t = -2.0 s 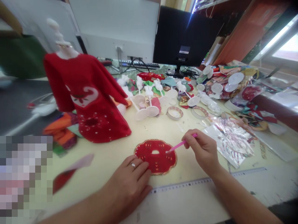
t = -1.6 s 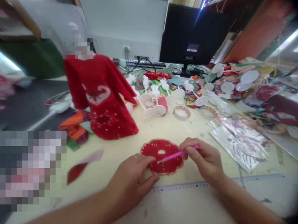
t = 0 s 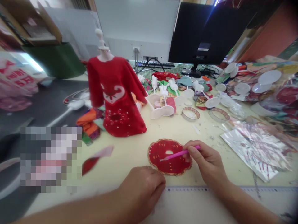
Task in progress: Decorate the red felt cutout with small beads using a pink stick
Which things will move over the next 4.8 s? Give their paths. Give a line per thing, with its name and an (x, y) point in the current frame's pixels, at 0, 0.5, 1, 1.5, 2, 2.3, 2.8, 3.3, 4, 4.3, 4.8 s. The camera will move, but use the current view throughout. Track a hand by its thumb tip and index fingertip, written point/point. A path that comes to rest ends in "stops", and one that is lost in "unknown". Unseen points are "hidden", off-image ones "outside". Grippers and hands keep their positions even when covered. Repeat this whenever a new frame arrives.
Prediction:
pink stick: (180, 154) (171, 154) (170, 154) (170, 155) stops
left hand: (162, 183)/(164, 189) (161, 182)/(161, 187) (158, 175)/(158, 181) (163, 187)/(153, 189) (169, 197)/(157, 191) (170, 197)/(157, 190) (170, 196)/(157, 189) (168, 197)/(157, 188) stops
right hand: (189, 147)/(184, 151) (178, 151)/(173, 152) (178, 151)/(172, 152) (177, 154)/(172, 154) (176, 157)/(171, 155) stops

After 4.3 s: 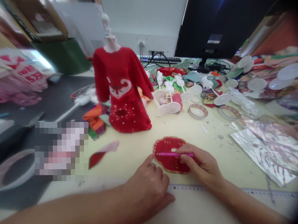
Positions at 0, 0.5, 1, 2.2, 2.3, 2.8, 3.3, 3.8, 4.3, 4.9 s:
pink stick: (175, 154) (175, 154) (174, 154) (177, 152) (177, 152) (177, 148) stops
left hand: (173, 196)/(162, 185) (175, 196)/(162, 184) (174, 194)/(162, 184) (175, 194)/(161, 184) (175, 195)/(162, 184) (175, 197)/(162, 185) (173, 197)/(162, 186) (175, 196)/(162, 185) (173, 199)/(163, 185) (174, 202)/(162, 187)
right hand: (183, 156)/(177, 153) (182, 155)/(175, 153) (182, 155)/(175, 153) (185, 152)/(179, 151) (185, 153)/(179, 151) (187, 141)/(181, 145) stops

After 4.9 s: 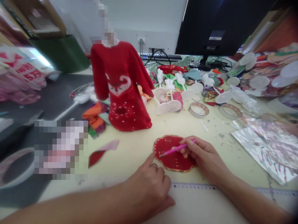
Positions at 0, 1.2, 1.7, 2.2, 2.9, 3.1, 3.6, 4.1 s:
pink stick: (177, 148) (174, 155) stops
right hand: (187, 141)/(180, 144) (183, 156)/(176, 154) (183, 158)/(177, 156) (183, 159)/(177, 157) (184, 159)/(177, 157) (185, 158)/(178, 156) (183, 159)/(176, 157) (184, 157)/(178, 155)

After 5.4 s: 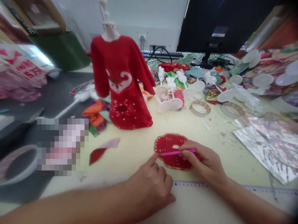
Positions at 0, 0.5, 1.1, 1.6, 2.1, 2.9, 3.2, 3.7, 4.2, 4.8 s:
pink stick: (177, 152) (182, 154) (183, 152) (185, 149) (187, 146) (186, 170) (190, 165) (194, 162) (197, 158) (198, 159)
left hand: (174, 196)/(163, 185) (174, 192)/(163, 183) (175, 194)/(163, 184) (174, 193)/(161, 183) (162, 167)/(162, 168) (155, 155)/(159, 157) (159, 160)/(166, 162) (169, 165)/(168, 170) (165, 159)/(165, 166) (158, 162)/(164, 167)
right hand: (183, 151)/(180, 151) (191, 155)/(184, 153) (192, 152)/(185, 151) (194, 149)/(187, 148) (197, 146)/(190, 145) (191, 167)/(189, 173) (198, 162)/(193, 167) (203, 158)/(197, 161) (209, 155)/(201, 155) (210, 158)/(202, 157)

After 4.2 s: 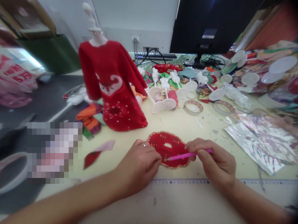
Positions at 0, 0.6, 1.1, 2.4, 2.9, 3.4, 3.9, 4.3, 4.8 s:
pink stick: (188, 155) (189, 156) (190, 156) (189, 155) (187, 157) (189, 155) (176, 160) stops
left hand: (159, 159)/(160, 165) (153, 162)/(158, 167) (154, 158)/(159, 165) (158, 156)/(166, 154) (160, 157)/(166, 156) (153, 150)/(160, 149) (148, 153)/(158, 155) stops
right hand: (199, 152)/(191, 152) (200, 155)/(192, 154) (205, 156)/(196, 154) (202, 155)/(194, 153) (199, 157)/(190, 154) (200, 154)/(193, 152) (182, 163)/(177, 161) stops

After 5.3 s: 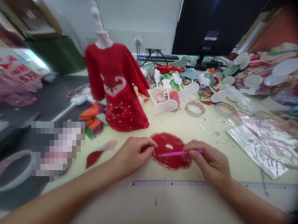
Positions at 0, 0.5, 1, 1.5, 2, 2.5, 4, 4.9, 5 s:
pink stick: (181, 153) (183, 145) (182, 149) (184, 162) (178, 172) (177, 174) (184, 180) (183, 184) (185, 184)
left hand: (153, 149)/(158, 151) (162, 158)/(162, 156) (163, 158)/(163, 163) (162, 152)/(158, 156) (162, 150)/(156, 158) (165, 155)/(158, 164) (168, 160)/(168, 168) (162, 163)/(161, 167) (164, 161)/(161, 165)
right hand: (191, 151)/(185, 151) (193, 137)/(188, 144) (188, 141)/(184, 147) (190, 140)/(188, 152) (171, 166)/(168, 161) (168, 164)/(165, 163) (178, 166)/(173, 167) (174, 169)/(171, 172) (175, 168)/(172, 171)

